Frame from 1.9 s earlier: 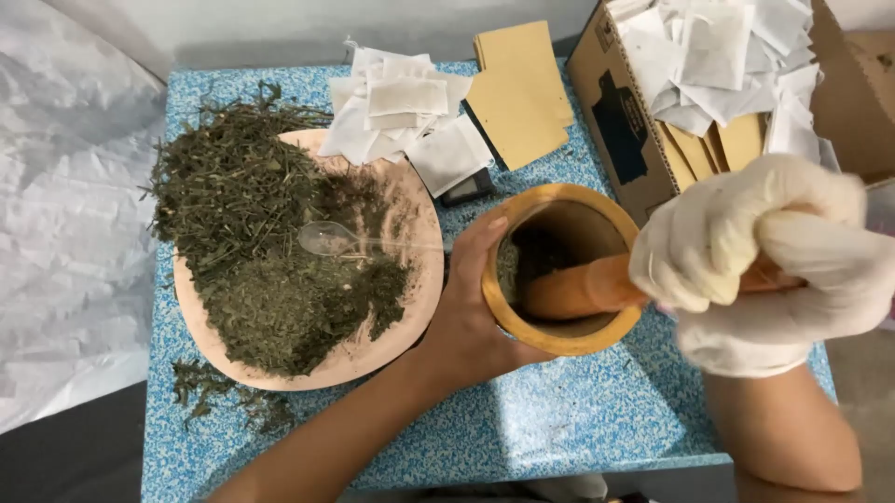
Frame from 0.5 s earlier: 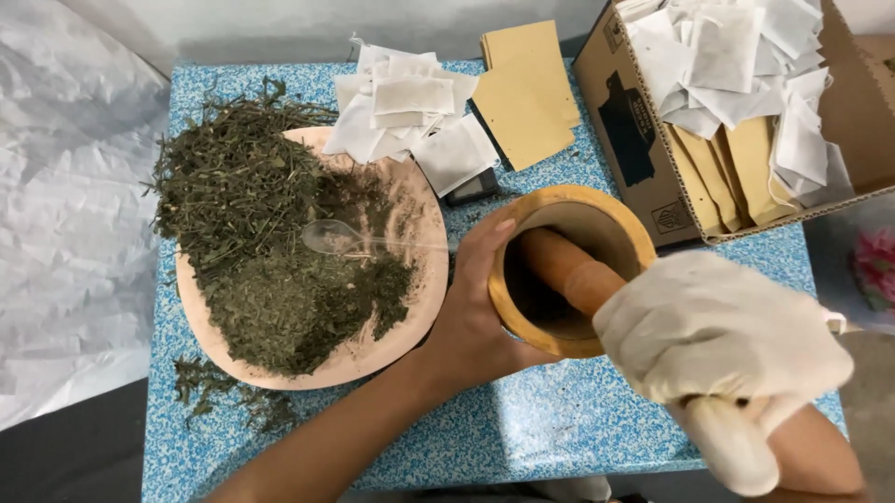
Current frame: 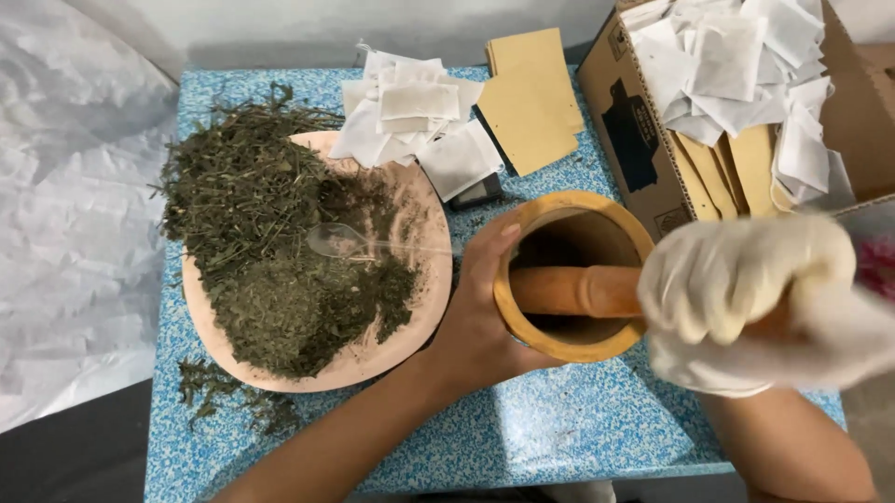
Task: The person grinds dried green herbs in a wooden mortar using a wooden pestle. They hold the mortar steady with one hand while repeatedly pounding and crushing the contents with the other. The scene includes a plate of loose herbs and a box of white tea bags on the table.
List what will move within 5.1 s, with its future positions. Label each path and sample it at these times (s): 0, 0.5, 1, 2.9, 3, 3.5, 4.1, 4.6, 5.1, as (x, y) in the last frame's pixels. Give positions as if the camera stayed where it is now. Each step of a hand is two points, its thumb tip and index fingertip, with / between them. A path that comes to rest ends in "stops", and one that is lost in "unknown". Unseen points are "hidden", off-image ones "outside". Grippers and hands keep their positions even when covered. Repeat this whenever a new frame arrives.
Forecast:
wooden pestle: (622, 292) (637, 287) (684, 267) (607, 287) (611, 275) (607, 265) (604, 288) (590, 318) (644, 278)
right hand: (711, 332)/(742, 332) (728, 287)/(759, 303) (694, 339)/(742, 294) (705, 379)/(696, 381) (761, 343)/(727, 366) (674, 291)/(692, 321) (688, 274)/(669, 275) (715, 351)/(758, 367) (738, 327)/(812, 293)

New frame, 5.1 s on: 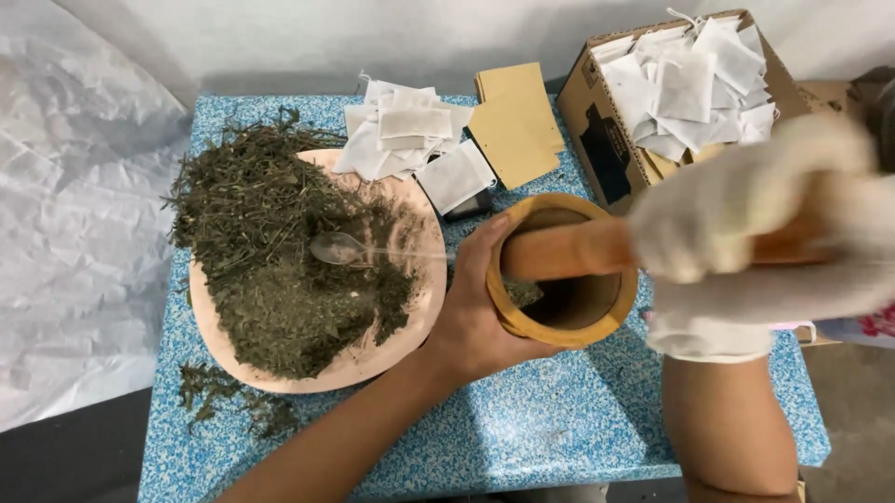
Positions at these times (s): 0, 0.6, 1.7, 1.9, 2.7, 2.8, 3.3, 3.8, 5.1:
wooden pestle: (613, 246) (606, 239) (613, 243) (607, 248) (593, 267) (597, 266) (593, 296) (560, 291) (614, 243)
right hand: (692, 284)/(739, 241) (644, 244)/(688, 223) (691, 259)/(705, 215) (652, 232)/(691, 222) (666, 212)/(659, 229) (707, 225)/(664, 221) (778, 218)/(678, 261) (618, 341)/(644, 276) (668, 277)/(711, 239)

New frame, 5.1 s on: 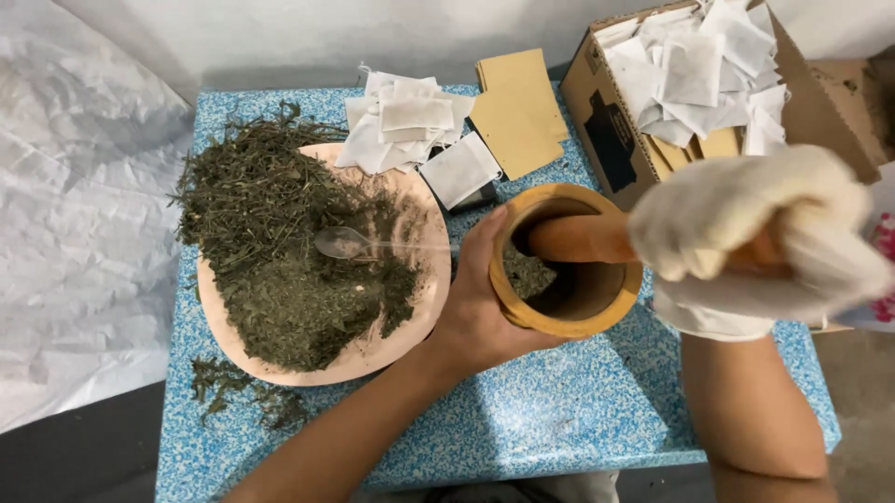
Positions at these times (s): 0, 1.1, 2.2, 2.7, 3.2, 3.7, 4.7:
right hand: (668, 271)/(711, 233) (642, 254)/(693, 230) (702, 259)/(720, 218) (678, 266)/(720, 209) (756, 227)/(726, 214) (683, 264)/(702, 240) (693, 207)/(665, 218)

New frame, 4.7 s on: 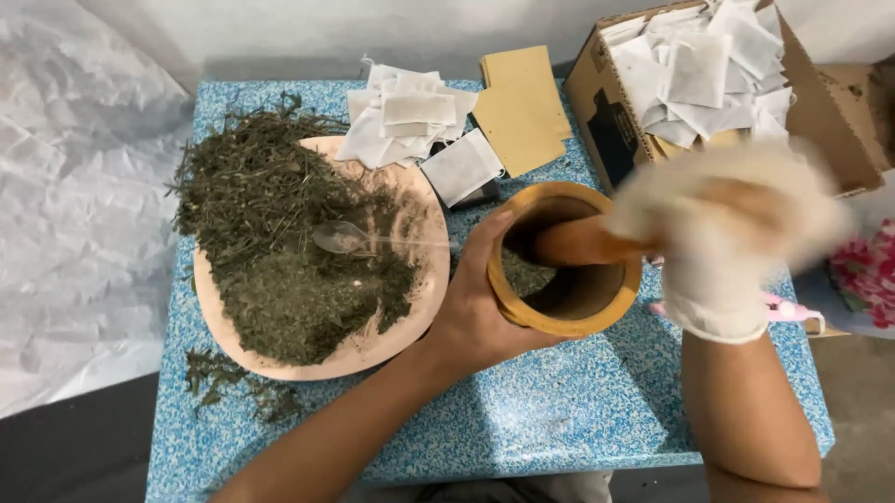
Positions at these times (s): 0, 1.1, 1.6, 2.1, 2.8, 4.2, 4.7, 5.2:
wooden pestle: (601, 240) (606, 211) (590, 195) (578, 208) (579, 261) (650, 261) (645, 272) (677, 298)
left hand: (574, 334)/(508, 218) (580, 327)/(505, 220) (583, 327)/(513, 217) (512, 223)/(553, 197) (582, 332)/(509, 217) (565, 331)/(509, 226) stops
right hand: (696, 205)/(667, 216) (544, 247)/(543, 226) (549, 231)/(555, 208) (543, 248)/(549, 235) (557, 292)/(550, 233) (636, 265)/(786, 231) (643, 297)/(756, 248) (664, 332)/(690, 264)

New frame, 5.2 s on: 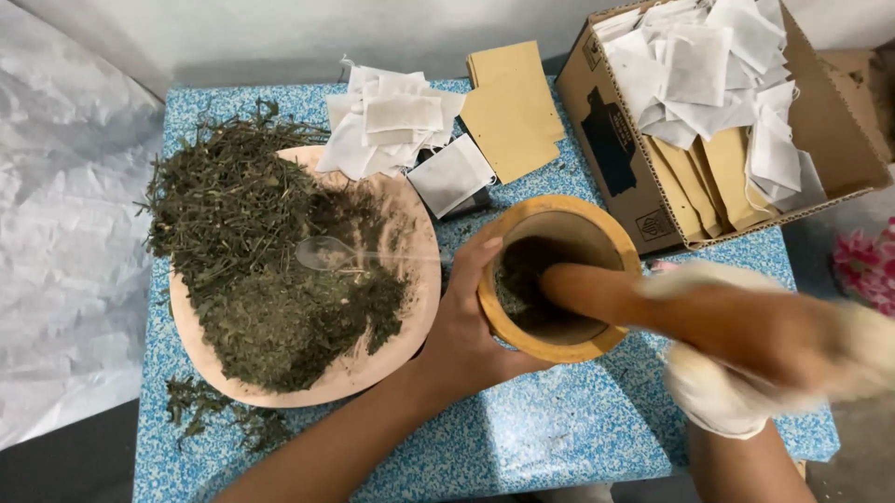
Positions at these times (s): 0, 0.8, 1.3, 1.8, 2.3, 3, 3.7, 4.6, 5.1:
wooden pestle: (678, 316) (653, 293) (678, 309) (653, 295) (650, 290) (661, 313) (669, 274) (656, 289) (633, 279)
right hand: (665, 352)/(691, 280) (637, 301)/(665, 298) (725, 351)/(732, 277) (702, 272)/(723, 219) (611, 313)/(667, 281) (601, 313)/(699, 276) (691, 293)/(848, 238) (708, 230)/(688, 256) (590, 303)/(629, 250)

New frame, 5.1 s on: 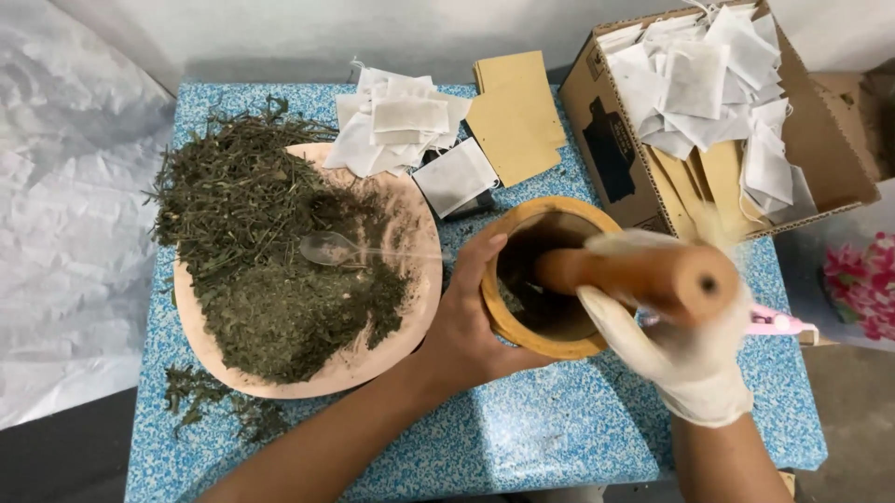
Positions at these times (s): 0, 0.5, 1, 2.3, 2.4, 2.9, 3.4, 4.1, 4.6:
wooden pestle: (632, 275) (644, 265) (648, 261) (666, 300) (654, 285) (669, 261) (666, 254) (635, 281) (638, 268)
right hand: (590, 298)/(629, 247) (602, 293)/(683, 225) (619, 266)/(819, 238) (662, 306)/(642, 318) (645, 305)/(688, 316) (673, 276)/(832, 264) (662, 261)/(838, 245) (613, 304)/(742, 243) (622, 291)/(744, 256)

